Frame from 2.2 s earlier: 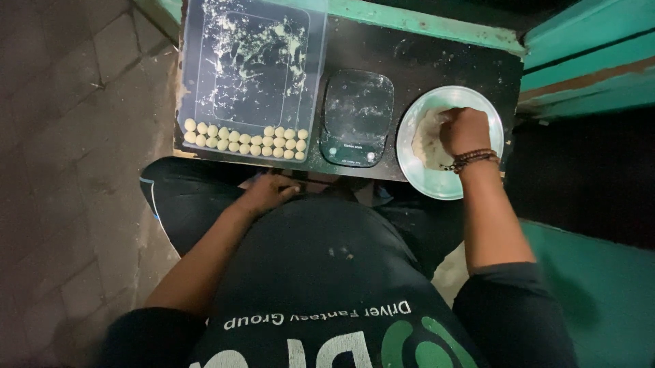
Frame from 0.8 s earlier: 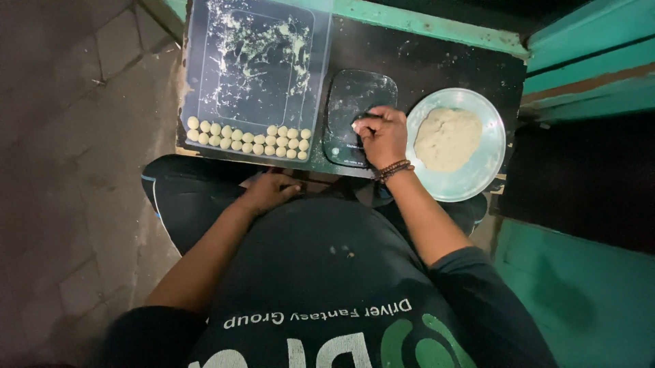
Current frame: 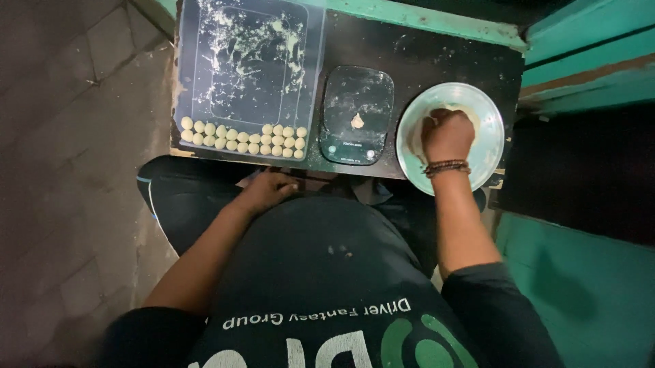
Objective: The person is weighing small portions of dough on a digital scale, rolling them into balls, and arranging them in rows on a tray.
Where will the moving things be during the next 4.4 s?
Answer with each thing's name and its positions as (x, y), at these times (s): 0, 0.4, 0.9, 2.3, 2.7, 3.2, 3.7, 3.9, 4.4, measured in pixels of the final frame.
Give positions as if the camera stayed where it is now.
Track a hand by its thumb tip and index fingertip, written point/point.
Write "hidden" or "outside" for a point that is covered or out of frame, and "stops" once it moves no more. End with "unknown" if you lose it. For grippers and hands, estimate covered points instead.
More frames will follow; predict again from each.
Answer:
left hand: (296, 191)/(296, 188) (295, 192)/(296, 189) (295, 191)/(296, 187) (303, 114)/(302, 114) (326, 137)/(325, 123) (303, 113)/(311, 114) (351, 171)/(343, 76) (368, 215)/(373, 107) (378, 232)/(402, 134)
right hand: (426, 121)/(430, 117) (436, 120)/(447, 120) (396, 120)/(389, 119) (304, 170)/(299, 116) (319, 174)/(321, 107) (337, 135)/(337, 98) (353, 124)/(329, 99) (357, 124)/(327, 104) (380, 117)/(327, 104)

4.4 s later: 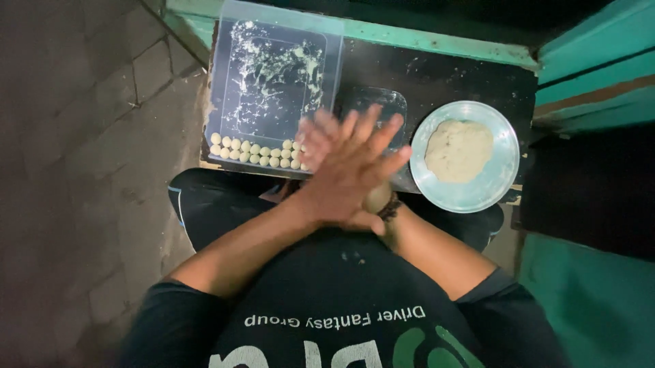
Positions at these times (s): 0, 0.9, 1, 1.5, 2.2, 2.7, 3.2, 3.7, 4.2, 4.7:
left hand: (386, 237)/(407, 144) (392, 197)/(388, 113) (396, 231)/(408, 139) (385, 190)/(391, 114) (387, 187)/(391, 115) (403, 226)/(416, 145) (385, 194)/(395, 116) (402, 206)/(410, 136) (397, 200)/(402, 123) (390, 194)/(392, 119)
right hand: (387, 129)/(338, 118) (405, 130)/(351, 110) (402, 130)/(346, 107) (402, 160)/(379, 128) (406, 129)/(358, 123) (412, 122)/(352, 114) (408, 127)/(372, 136) (412, 118)/(366, 115) (396, 123)/(339, 107) (394, 114)/(346, 109)

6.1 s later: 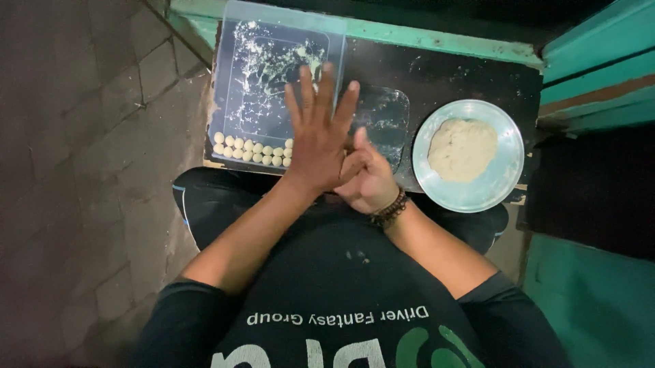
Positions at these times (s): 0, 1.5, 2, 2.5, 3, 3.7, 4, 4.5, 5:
left hand: (372, 160)/(354, 88) (278, 145)/(279, 138) (276, 144)/(277, 142) (278, 145)/(278, 137) (322, 186)/(325, 178) (321, 204)/(323, 198) stops
right hand: (352, 149)/(328, 141) (396, 131)/(371, 129) (397, 148)/(380, 146) (465, 150)/(465, 147) (445, 140)/(453, 134) (451, 141)/(452, 135) (453, 137)/(454, 135) (459, 135)/(468, 140) (459, 135)/(464, 134)

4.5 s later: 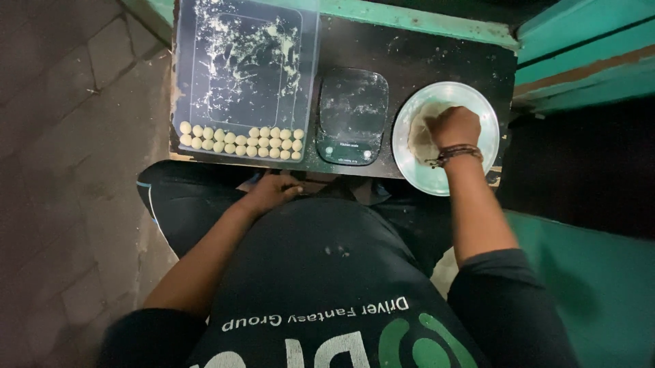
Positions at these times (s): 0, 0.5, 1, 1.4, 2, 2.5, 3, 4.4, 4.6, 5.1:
left hand: (300, 194)/(301, 189) (298, 192)/(300, 188) (299, 192)/(300, 187) (297, 193)/(299, 188) (297, 192)/(300, 189) (298, 192)/(300, 188) (297, 193)/(300, 188) (298, 188)/(301, 185) (302, 178)/(304, 175) (305, 102)/(318, 86)
right hand: (436, 117)/(445, 122) (437, 118)/(442, 117) (370, 122)/(362, 118) (354, 123)/(351, 120) (371, 126)/(368, 120) (432, 127)/(437, 127) (439, 114)/(440, 119) (356, 126)/(357, 107) (362, 121)/(366, 108) (301, 141)/(299, 145)

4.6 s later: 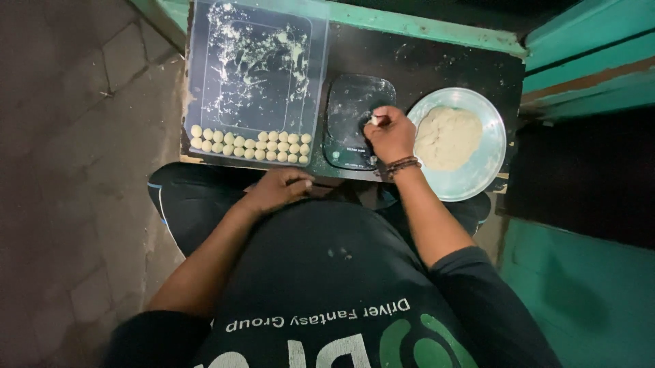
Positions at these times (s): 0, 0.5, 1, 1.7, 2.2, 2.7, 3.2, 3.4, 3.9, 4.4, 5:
left hand: (310, 183)/(312, 180) (317, 108)/(330, 93) (364, 147)/(376, 113) (377, 183)/(385, 100) (387, 181)/(390, 103) (394, 200)/(404, 127) (401, 221)/(425, 151) (393, 193)/(400, 117) (410, 234)/(434, 163) (401, 198)/(411, 125) (405, 205)/(413, 133)
right hand: (371, 128)/(375, 115) (313, 146)/(310, 150) (362, 118)/(345, 103) (418, 149)/(376, 100) (402, 182)/(390, 121) (419, 115)/(356, 84) (419, 110)/(363, 89) (405, 113)/(347, 88) (428, 111)/(366, 78) (390, 108)/(347, 98) (402, 97)/(358, 95)

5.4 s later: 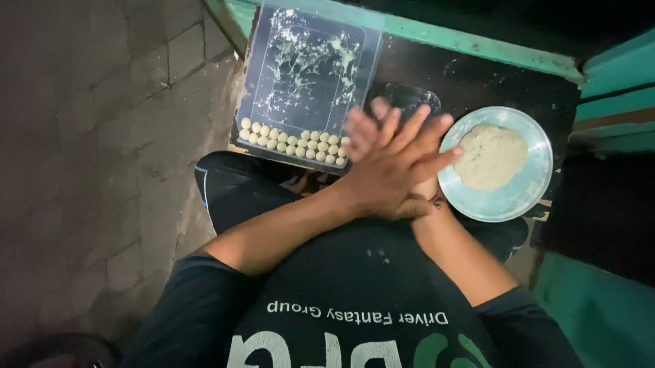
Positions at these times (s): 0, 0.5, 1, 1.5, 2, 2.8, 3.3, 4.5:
small dough ball: hidden hidden hidden (381, 144) (344, 125) (311, 130) (296, 132) (296, 132)
left hand: (438, 219)/(461, 146) (426, 189)/(440, 118) (429, 195)/(440, 125) (390, 151)/(388, 95) (342, 133)/(342, 122) (296, 131)/(296, 131) (258, 107)/(256, 108) (240, 115)/(234, 113)
right hand: (439, 104)/(387, 94) (444, 102)/(380, 92) (444, 113)/(414, 135) (388, 129)/(362, 119) (412, 121)/(376, 111) (401, 128)/(375, 125) (405, 131)/(381, 129) (515, 167)/(515, 167)

